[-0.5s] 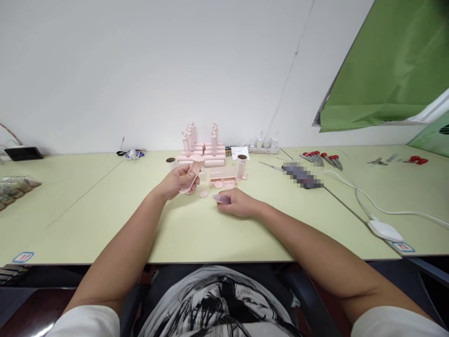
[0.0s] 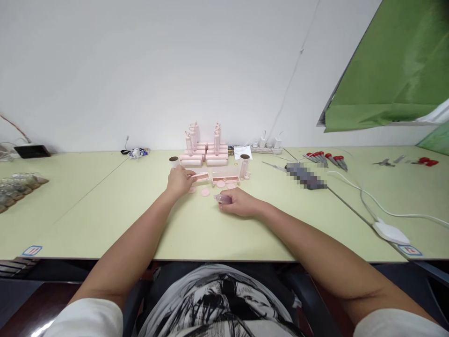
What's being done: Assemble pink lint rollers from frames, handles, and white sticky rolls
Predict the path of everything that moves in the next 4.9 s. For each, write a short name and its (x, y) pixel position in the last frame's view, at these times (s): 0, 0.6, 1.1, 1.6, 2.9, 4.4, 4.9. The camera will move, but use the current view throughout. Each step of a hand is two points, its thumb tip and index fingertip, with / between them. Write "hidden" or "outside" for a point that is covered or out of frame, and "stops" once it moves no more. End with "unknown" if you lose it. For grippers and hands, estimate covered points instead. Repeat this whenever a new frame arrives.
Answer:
clear pink handle tube: (224, 198) (224, 199) (224, 199) (224, 198) (224, 197) (221, 189) hidden
left hand: (194, 176)/(194, 175) (197, 180)/(198, 178) (208, 191)/(201, 187) (204, 191)/(200, 193) (218, 192)/(219, 184) (223, 191)/(220, 187) (226, 192)/(222, 191)
right hand: (223, 208)/(230, 204) (222, 209)/(229, 205) (222, 209)/(229, 205) (222, 209)/(228, 205) (221, 206)/(228, 203) (222, 184)/(228, 193) (223, 185)/(231, 194)

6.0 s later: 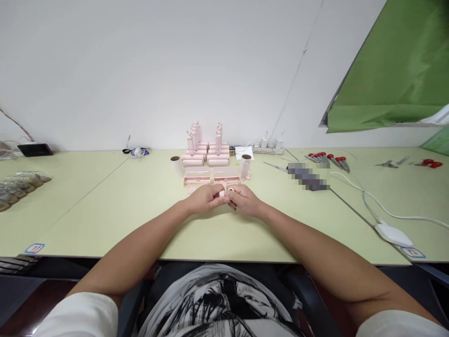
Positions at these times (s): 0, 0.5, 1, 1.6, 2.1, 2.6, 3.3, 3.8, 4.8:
clear pink handle tube: hidden (220, 189) (197, 172) (174, 168) hidden hidden hidden (171, 171) (171, 170)
left hand: (229, 199)/(222, 201) (225, 191)/(216, 196) (199, 178)/(200, 175) (179, 171)/(176, 164) (174, 188)/(177, 180) (174, 187)/(176, 181) (175, 179)/(173, 177) (175, 173)/(171, 167) (178, 172)/(172, 163)

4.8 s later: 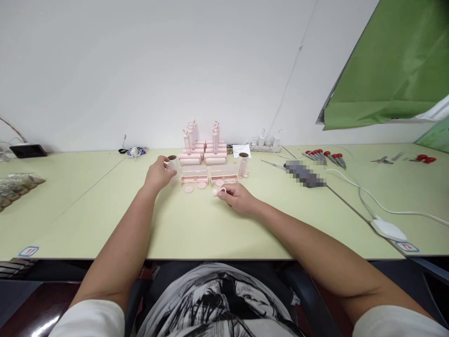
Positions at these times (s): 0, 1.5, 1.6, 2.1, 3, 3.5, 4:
pink handle cap with loop: (218, 192) (224, 194) (223, 195) (217, 199) hidden hidden (178, 180)
left hand: (175, 172)/(169, 163) (226, 193)/(223, 194) (227, 197)/(224, 197) (216, 202)/(213, 202) (178, 184)/(176, 184) (184, 177)/(181, 181) (208, 192)/(205, 191)
right hand: (216, 193)/(229, 200) (216, 201)/(218, 206) (216, 203)/(216, 207) (215, 205)/(223, 207) (216, 203)/(218, 206) (218, 198)/(216, 196) (218, 200)/(216, 194)

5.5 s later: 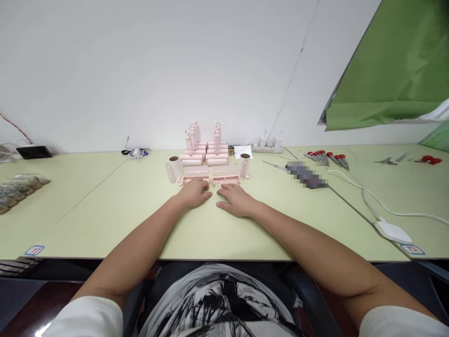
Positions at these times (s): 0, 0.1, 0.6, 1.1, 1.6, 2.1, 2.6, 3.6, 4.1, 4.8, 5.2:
pink lint roller with clear handle: (190, 155) (190, 155) (190, 155) (190, 155) (190, 155) (190, 155) (190, 155) (190, 155) (190, 150) (224, 156) (219, 174)
translucent roller cover: hidden hidden hidden hidden hidden hidden hidden hidden hidden (241, 165) (237, 179)
left hand: (211, 193)/(206, 193) (210, 193)/(205, 193) (209, 190)/(205, 190) (210, 187)/(205, 189) (191, 174)/(186, 180) (178, 171)/(166, 172) (183, 186)/(171, 175) (181, 152)/(169, 143) (188, 134)/(188, 133) (200, 117)/(195, 122) (220, 178)/(215, 175)
right hand: (217, 204)/(217, 195) (217, 204)/(217, 195) (215, 203)/(216, 194) (215, 201)/(215, 191) (232, 182)/(230, 181) (230, 184)/(231, 189) (227, 190)/(227, 193) (225, 192)/(225, 194) (223, 194)/(222, 195) (227, 180)/(234, 157) (222, 189)/(220, 179)

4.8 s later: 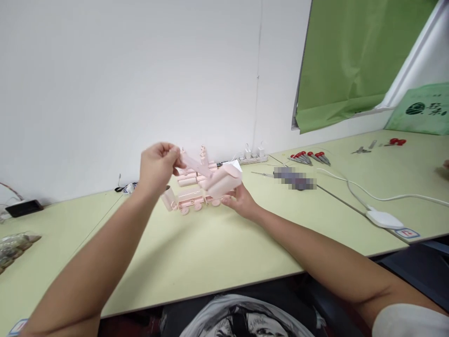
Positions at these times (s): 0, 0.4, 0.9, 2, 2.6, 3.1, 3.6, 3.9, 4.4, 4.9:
pink lint roller with clear handle: (212, 177) (212, 194) (212, 197) (171, 189) (179, 190) (184, 194) (189, 195) (206, 201) (213, 208) (230, 225)
translucent roller cover: (227, 184) (219, 201) (202, 210) (199, 221) (199, 217) (195, 219) stops
white sticky roll: hidden hidden hidden (179, 187) (188, 191) (193, 194) (198, 198) (215, 211) (221, 219) (238, 225)
left hand: (181, 150)/(178, 154) (212, 200)/(207, 196) (211, 204)/(215, 199) (169, 186)/(170, 190) (179, 188)/(178, 194) (185, 190)/(184, 194) (191, 193)/(190, 195) (207, 206)/(205, 206) (213, 214)/(214, 208) (217, 217)/(218, 215)
right hand: (219, 200)/(222, 176) (216, 210)/(213, 200) (215, 208)/(216, 200) (217, 220)/(213, 202) (218, 211)/(211, 203) (218, 214)/(210, 207) (216, 213)/(209, 202) (217, 210)/(215, 189) (220, 206)/(221, 200) (222, 205)/(221, 203)

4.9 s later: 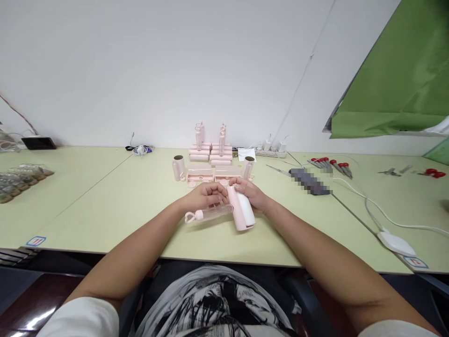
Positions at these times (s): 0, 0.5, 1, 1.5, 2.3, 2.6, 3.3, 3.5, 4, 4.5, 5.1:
pink lint roller with clear handle: (234, 208) (233, 227) (232, 221) (230, 212) (227, 214) (229, 212) (226, 213) (224, 213) (226, 210) (229, 196) (231, 195)
white sticky roll: (245, 210) (242, 217) (237, 208) (233, 198) (229, 202) (232, 199) (228, 200) (227, 201) (229, 195) (237, 183) (243, 180)
left hand: (226, 197)/(226, 196) (232, 212)/(227, 203) (225, 206)/(218, 199) (226, 195)/(220, 190) (223, 187)/(215, 193) (226, 188)/(215, 192) (224, 189)/(212, 192) (224, 188)/(210, 191) (224, 187)/(211, 191) (233, 201)/(222, 192) (230, 205)/(227, 200)
right hand: (233, 187)/(231, 186) (225, 196)/(218, 199) (224, 204)/(219, 199) (223, 203)/(220, 198) (220, 205)/(217, 202) (222, 201)/(219, 199) (219, 202)/(217, 202) (218, 201)/(216, 202) (219, 194)/(217, 195) (230, 181)/(228, 182) (240, 171)/(238, 176)

